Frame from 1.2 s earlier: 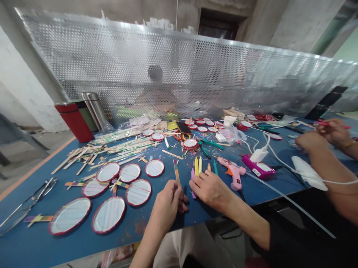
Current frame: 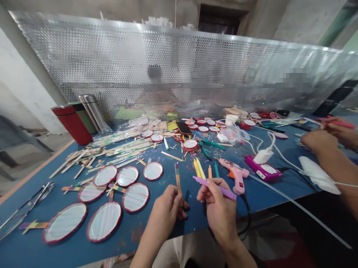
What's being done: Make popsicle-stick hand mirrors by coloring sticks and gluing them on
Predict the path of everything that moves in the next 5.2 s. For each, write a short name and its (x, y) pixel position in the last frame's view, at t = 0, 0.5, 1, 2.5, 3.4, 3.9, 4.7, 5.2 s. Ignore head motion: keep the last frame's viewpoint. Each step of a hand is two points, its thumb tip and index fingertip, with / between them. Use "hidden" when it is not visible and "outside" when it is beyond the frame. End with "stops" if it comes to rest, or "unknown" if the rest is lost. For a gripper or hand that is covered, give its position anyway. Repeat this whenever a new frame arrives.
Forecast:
purple marker: (215, 188) (216, 189) (214, 190) (189, 174) stops
orange marker: (210, 172) (210, 172) (210, 172) (210, 172) (209, 179) stops
teal marker: (216, 170) (216, 170) (216, 170) (216, 170) (211, 168) stops
right hand: (208, 180)/(208, 186) (207, 180)/(207, 186) (205, 181)/(205, 186) (224, 174)/(223, 174) (211, 181)/(208, 180) (211, 183)/(205, 181) (218, 177)/(214, 169) (218, 176)/(213, 168)

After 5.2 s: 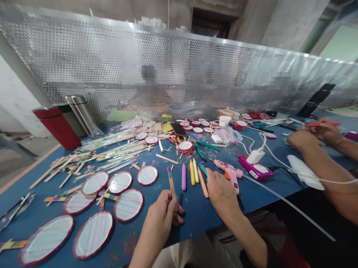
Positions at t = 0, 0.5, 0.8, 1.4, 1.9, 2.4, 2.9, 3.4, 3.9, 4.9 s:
bright yellow marker: (192, 173) (192, 173) (192, 173) (192, 173) (192, 173) (192, 173) (192, 173) (192, 173) (192, 173) (185, 173)
pale yellow marker: (196, 171) (196, 171) (196, 171) (196, 171) (196, 171) (196, 171) (196, 171) (196, 171) (196, 171) (188, 177)
right hand: (212, 178)/(208, 170) (209, 178)/(208, 174) (209, 179)/(207, 175) (208, 179)/(207, 175) (208, 179)/(206, 175) (205, 174)/(204, 171) (199, 172)/(200, 178) (192, 194)/(197, 207) (199, 173)/(198, 178) (189, 187)/(190, 172)

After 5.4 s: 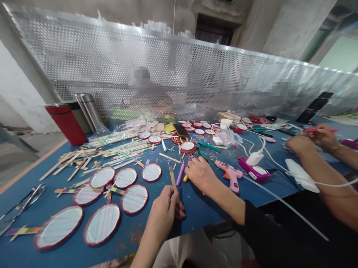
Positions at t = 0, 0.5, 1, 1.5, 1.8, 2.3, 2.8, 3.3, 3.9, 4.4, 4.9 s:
purple marker: (181, 173) (181, 173) (181, 173) (181, 173) (181, 173) (194, 178) (208, 183) (202, 189) (210, 196) (209, 191) (207, 189)
bright yellow marker: (186, 177) (185, 174) (204, 195) (193, 184) (184, 182) (187, 183) stops
right hand: (188, 170)/(189, 173) (187, 165)/(188, 170) (198, 190)/(197, 189) (191, 182)/(187, 181) (185, 174)/(182, 172) (177, 174)/(176, 178) (205, 180)/(214, 187) (195, 189)/(194, 183) (199, 192)/(196, 189) (200, 189)/(195, 189) (198, 185)/(196, 186)

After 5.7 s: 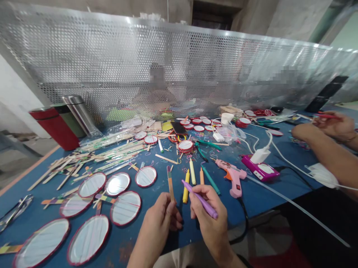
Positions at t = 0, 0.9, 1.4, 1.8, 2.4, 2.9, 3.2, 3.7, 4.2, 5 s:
purple marker: (200, 199) (199, 200) (199, 201) (199, 200) (200, 202) (200, 193) (213, 175) (201, 180) (204, 180) (198, 178)
orange marker: (202, 177) (202, 177) (202, 177) (202, 177) (202, 177) (202, 177) (202, 177) (199, 185) (196, 184) (194, 177)
teal marker: (211, 180) (211, 180) (211, 180) (211, 180) (211, 180) (211, 180) (211, 180) (197, 175) (198, 180) (196, 176)
right hand: (192, 192)/(191, 195) (190, 193)/(190, 196) (191, 194)/(190, 198) (191, 193)/(190, 197) (195, 199)/(192, 197) (200, 190)/(193, 185) (218, 178)/(211, 174) (206, 181)/(197, 174) (212, 177)/(202, 175) (183, 199)/(178, 195)

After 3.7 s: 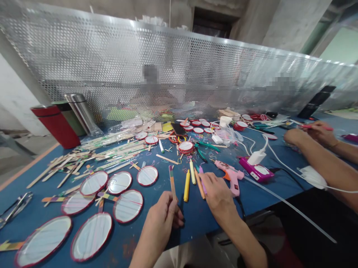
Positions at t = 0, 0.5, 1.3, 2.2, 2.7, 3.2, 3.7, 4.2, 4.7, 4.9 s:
bright yellow marker: (187, 186) (187, 186) (186, 183) (188, 185) (187, 192) (190, 193) (198, 197) (202, 202) (197, 214) (190, 200)
orange marker: (200, 184) (196, 184) (195, 177) stops
right hand: (206, 181)/(197, 174) (212, 177)/(202, 175) (184, 198)/(179, 194) (190, 193)/(189, 196) (187, 196)/(187, 198) (188, 195)/(187, 196) (196, 194)/(196, 205) (197, 198)/(192, 194) (191, 207)/(188, 204) (187, 196)/(182, 193)

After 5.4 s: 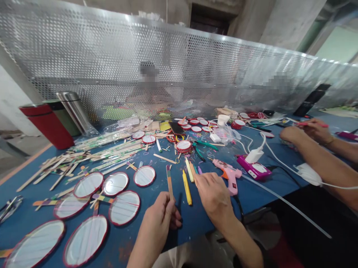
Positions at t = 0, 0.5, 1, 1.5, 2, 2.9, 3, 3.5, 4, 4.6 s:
purple marker: (200, 170) (200, 170) (202, 171) (203, 170) (203, 171) (207, 182) (207, 182) (207, 182) (207, 182) hidden
right hand: (197, 180)/(194, 178) (199, 179)/(197, 180) (200, 181)/(198, 175) (200, 182)/(199, 179) (199, 180)/(199, 181) (220, 181)/(215, 177) (220, 181)/(214, 178) (218, 181)/(213, 179) (201, 180)/(196, 185) (190, 180)/(187, 182)

